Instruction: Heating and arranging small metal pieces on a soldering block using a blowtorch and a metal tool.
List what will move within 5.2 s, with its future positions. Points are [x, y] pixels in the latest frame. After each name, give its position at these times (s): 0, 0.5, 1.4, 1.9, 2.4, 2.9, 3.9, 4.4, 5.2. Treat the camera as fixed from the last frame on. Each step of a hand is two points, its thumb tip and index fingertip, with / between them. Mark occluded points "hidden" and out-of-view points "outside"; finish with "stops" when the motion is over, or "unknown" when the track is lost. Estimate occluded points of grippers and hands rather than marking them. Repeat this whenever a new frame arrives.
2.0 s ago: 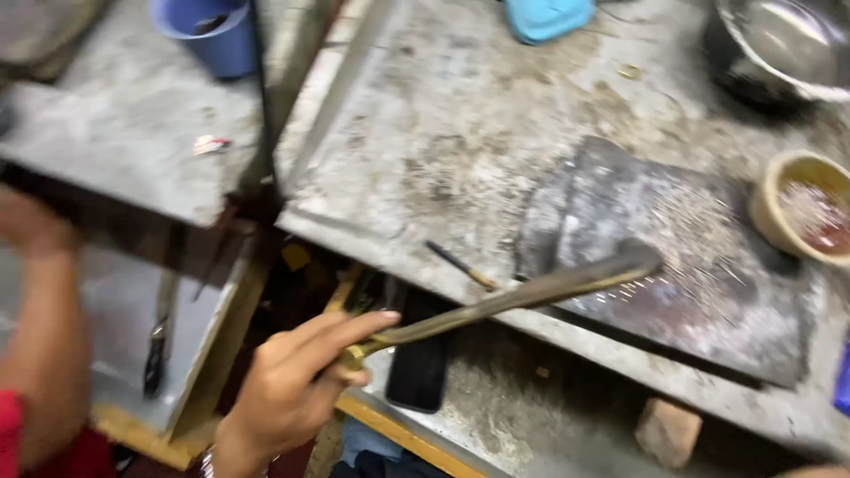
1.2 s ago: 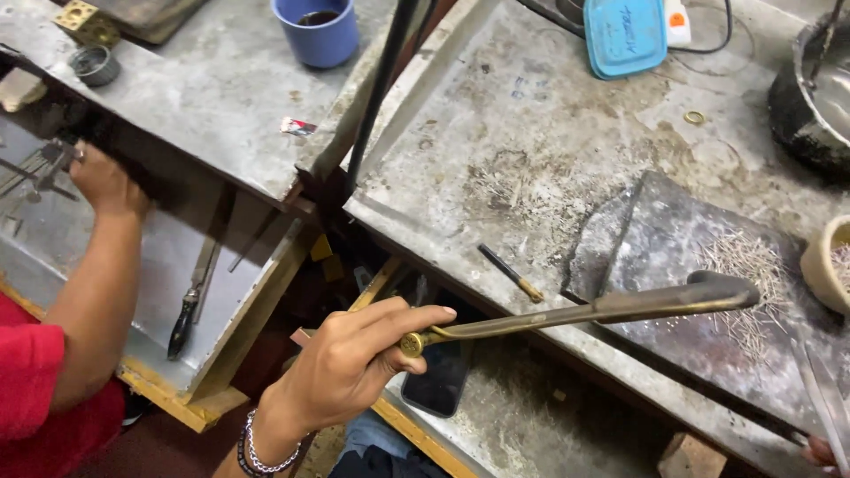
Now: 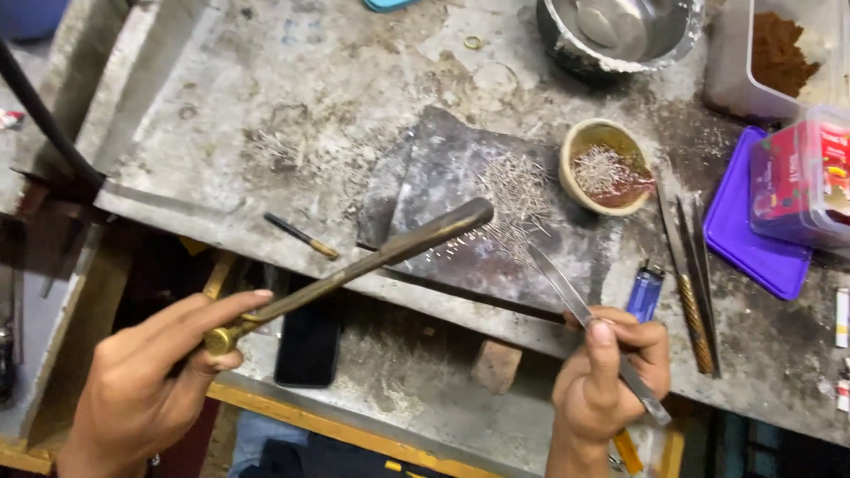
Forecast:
brass blowtorch: [359, 268] [343, 262] [339, 257] [329, 260] [321, 261] [318, 267] [284, 271] [286, 274] [300, 279]
long steel tweezers: [598, 332] [578, 335] [581, 338] [579, 338] [580, 337] [579, 336] [596, 336] [594, 338] [507, 320]
left hand: [242, 346]/[258, 290] [228, 347]/[243, 288] [222, 350]/[235, 288] [213, 355]/[224, 292] [201, 360]/[215, 297] [197, 359]/[214, 301] [145, 331]/[195, 279] [148, 337]/[199, 283] [173, 304]/[219, 281]
right hand: [603, 326]/[611, 342] [582, 330]/[592, 345] [584, 334]/[592, 344] [585, 332]/[592, 344] [582, 333]/[589, 344] [585, 334]/[593, 345] [593, 322]/[603, 341] [595, 327]/[606, 347] [502, 314]/[521, 329]

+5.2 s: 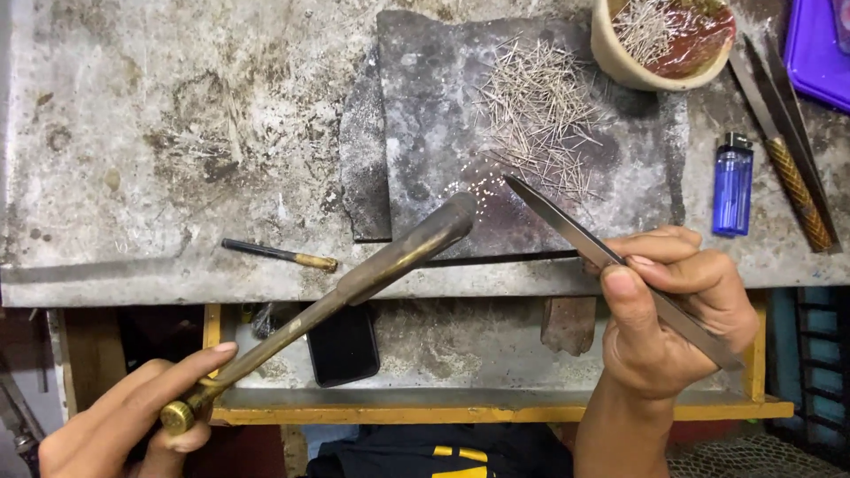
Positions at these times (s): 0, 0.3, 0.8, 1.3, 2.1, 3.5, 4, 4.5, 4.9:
brass blowtorch: [329, 303] [335, 295] [339, 290] [342, 284] [345, 282] [227, 248] [212, 253] [230, 255] [319, 297]
long steel tweezers: [622, 272] [621, 272] [620, 271] [618, 268] [616, 268] [832, 149] [742, 251] [821, 164] [657, 271]
left hand: [189, 400]/[232, 347] [204, 381]/[239, 338] [215, 381]/[239, 333] [221, 382]/[242, 325] [222, 380]/[242, 324] [163, 425]/[162, 355] [160, 418]/[161, 374] [165, 429]/[177, 368] [189, 452]/[233, 356]
right hand: [614, 269]/[643, 278] [616, 266]/[641, 275] [616, 265]/[641, 277] [614, 263]/[641, 278] [611, 263]/[641, 278] [838, 121]/[843, 157] [734, 229]/[752, 255] [750, 137]/[795, 167] [663, 257]/[669, 275]

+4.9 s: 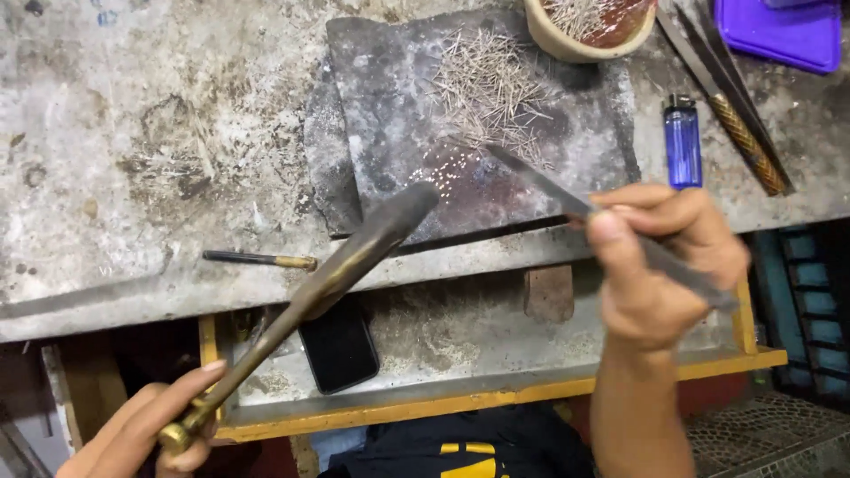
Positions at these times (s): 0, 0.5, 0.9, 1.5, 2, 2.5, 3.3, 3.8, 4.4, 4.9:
brass blowtorch: [305, 300] [325, 283] [324, 280] [326, 283] [328, 285] [326, 284] [295, 285] [277, 272] [273, 285] [256, 288]
long steel tweezers: [611, 226] [560, 237] [562, 234] [560, 234] [560, 235] [558, 234] [587, 211] [585, 137] [590, 80] [594, 118]
left hand: [193, 462]/[227, 365] [203, 393]/[238, 337] [206, 374]/[239, 332] [211, 375]/[239, 333] [208, 374]/[239, 334] [207, 370]/[236, 332] [162, 411]/[208, 344] [145, 383]/[187, 335] [126, 401]/[173, 355] [119, 424]/[167, 366]
right hand: [614, 212]/[623, 229] [552, 228]/[578, 245] [552, 226]/[578, 240] [552, 229]/[584, 242] [552, 227]/[586, 243] [552, 227]/[585, 243] [570, 187]/[594, 205] [571, 115]/[618, 136] [568, 59]/[599, 79] [559, 93]/[603, 125]

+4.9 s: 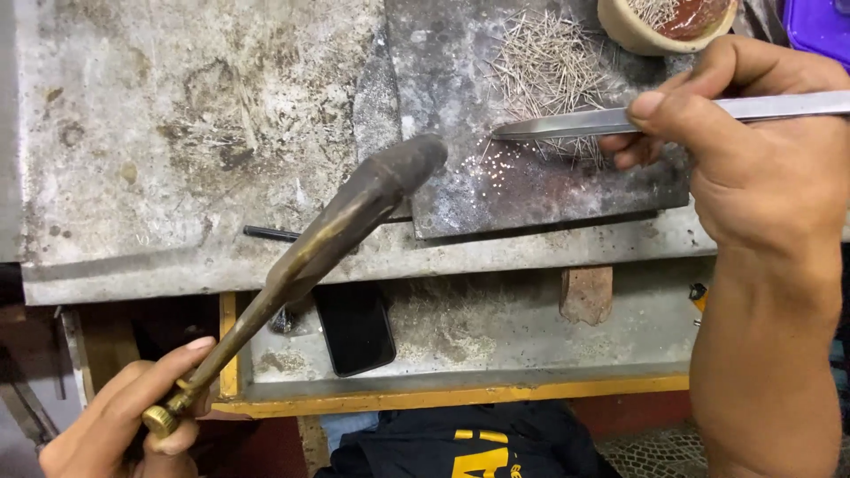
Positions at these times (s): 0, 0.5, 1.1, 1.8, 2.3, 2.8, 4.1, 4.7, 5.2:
brass blowtorch: [295, 270] [289, 277] [295, 281] [282, 254] [279, 256] [311, 281] [363, 273] [363, 273] [336, 289]
long steel tweezers: [671, 117] [667, 88] [714, 99] [793, 186] [750, 184] [746, 208] [623, 234] stops
left hand: [157, 398]/[207, 343] [154, 424]/[201, 349] [166, 414]/[207, 349] [188, 408]/[213, 335] [189, 408]/[216, 337] [202, 413]/[230, 343] [235, 357]/[278, 315] [236, 349]/[279, 312] [198, 429]/[242, 342]
right hand: [633, 88]/[682, 125] [633, 62]/[696, 94] [736, 76]/[780, 74] [772, 166]/[792, 176] [730, 163]/[753, 184] [759, 197]/[764, 226] [616, 220]/[646, 242] stops

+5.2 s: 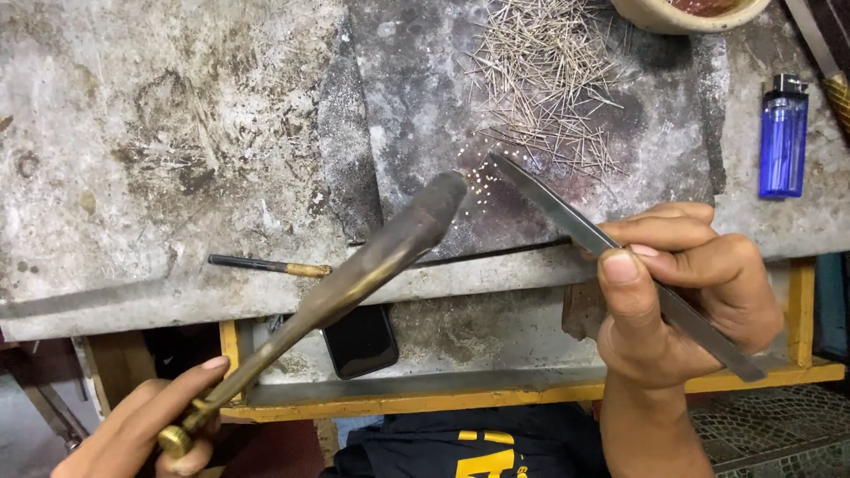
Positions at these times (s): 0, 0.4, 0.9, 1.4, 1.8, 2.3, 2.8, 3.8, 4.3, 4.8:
brass blowtorch: [321, 303] [238, 265] [207, 268] [203, 268] [211, 269] [277, 309] [319, 331] [356, 321] stops
long steel tweezers: [626, 266] outside outside [771, 222] [756, 216] [739, 262] [709, 253] [699, 262] stops
left hand: [180, 458]/[221, 367] [166, 443]/[182, 365] [181, 444]/[182, 367] [181, 441]/[182, 371] [187, 449]/[174, 362] [184, 454]/[198, 376] [199, 448]/[220, 376] [221, 434]/[256, 359] [218, 430]/[258, 357] [205, 444]/[259, 364]
right hand: [617, 247]/[653, 272] outside outside [751, 183]/[763, 212] [748, 184]/[767, 214] [732, 260]/[772, 268] [690, 245]/[726, 249] [684, 249]/[712, 254] [680, 246]/[710, 254] [676, 248]/[711, 260]

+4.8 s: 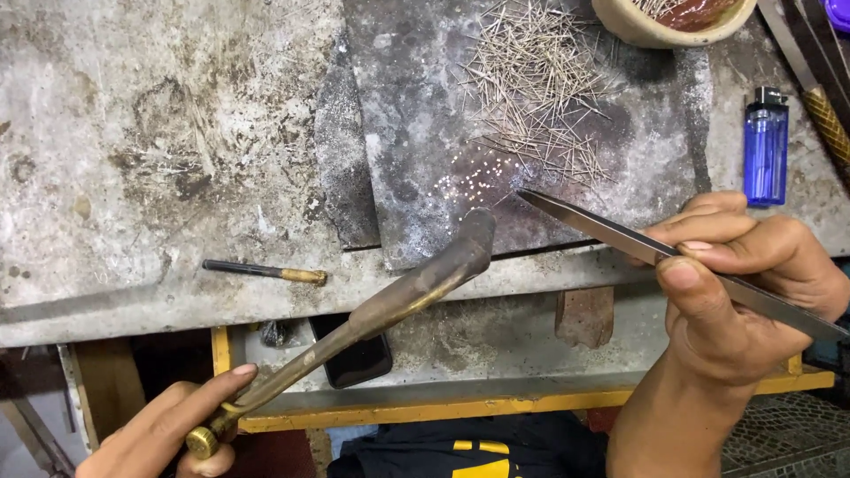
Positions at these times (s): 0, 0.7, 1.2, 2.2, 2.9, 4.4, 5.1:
brass blowtorch: [351, 328] [318, 323] [290, 305] [289, 297] [289, 300] [334, 323] [334, 322]
long steel tweezers: [683, 264] [758, 189] outside [768, 222] [767, 228] [679, 253] [674, 252]
left hand: [197, 452]/[253, 370] [199, 444]/[223, 374] [191, 445]/[213, 369] [201, 441]/[215, 361] [207, 450]/[216, 365] [212, 444]/[241, 367] [187, 458]/[243, 372]
right hand: [666, 253]/[700, 264] [799, 210]/[800, 219] outside [750, 189]/[769, 215] [750, 194]/[766, 223] [658, 243]/[688, 248] [653, 241]/[683, 246]

